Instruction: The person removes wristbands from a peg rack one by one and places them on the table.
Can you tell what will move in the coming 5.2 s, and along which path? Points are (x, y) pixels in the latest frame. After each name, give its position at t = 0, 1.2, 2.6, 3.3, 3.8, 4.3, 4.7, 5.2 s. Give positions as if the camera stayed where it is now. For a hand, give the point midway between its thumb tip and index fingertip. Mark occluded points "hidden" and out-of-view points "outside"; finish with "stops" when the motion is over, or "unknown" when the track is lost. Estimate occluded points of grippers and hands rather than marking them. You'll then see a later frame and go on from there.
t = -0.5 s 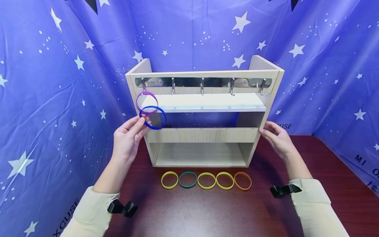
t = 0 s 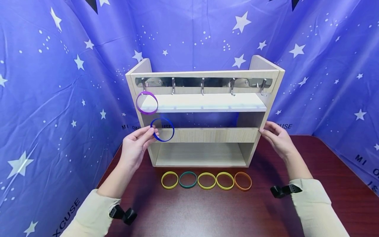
blue wristband: (162, 130) (167, 150) (154, 161) (153, 172) (153, 179) stops
left hand: (156, 130) (162, 150) (151, 160) (149, 171) (149, 178) stops

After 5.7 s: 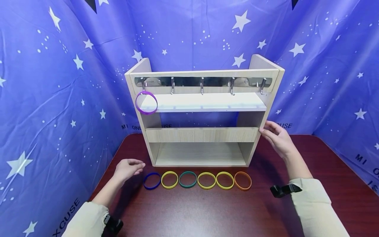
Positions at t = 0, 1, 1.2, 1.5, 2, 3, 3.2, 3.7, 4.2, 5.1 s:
purple wristband: (146, 103) (146, 103) (146, 103) (146, 103) (146, 103) (145, 103) (145, 103) (144, 102) (142, 100) (159, 121)
left hand: (146, 166) (141, 127) (140, 119) (142, 114) (144, 111) (142, 109) (141, 106) (138, 103) (135, 101) (152, 121)

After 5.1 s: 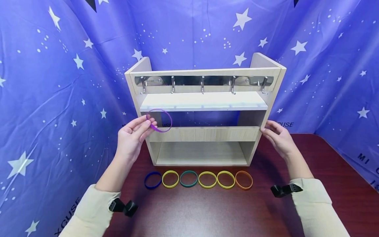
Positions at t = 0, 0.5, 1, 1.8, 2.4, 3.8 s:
purple wristband: (159, 120) (167, 137) (163, 147) (155, 158) (147, 166) hidden
left hand: (152, 120) (161, 135) (157, 145) (149, 156) (142, 165) unknown

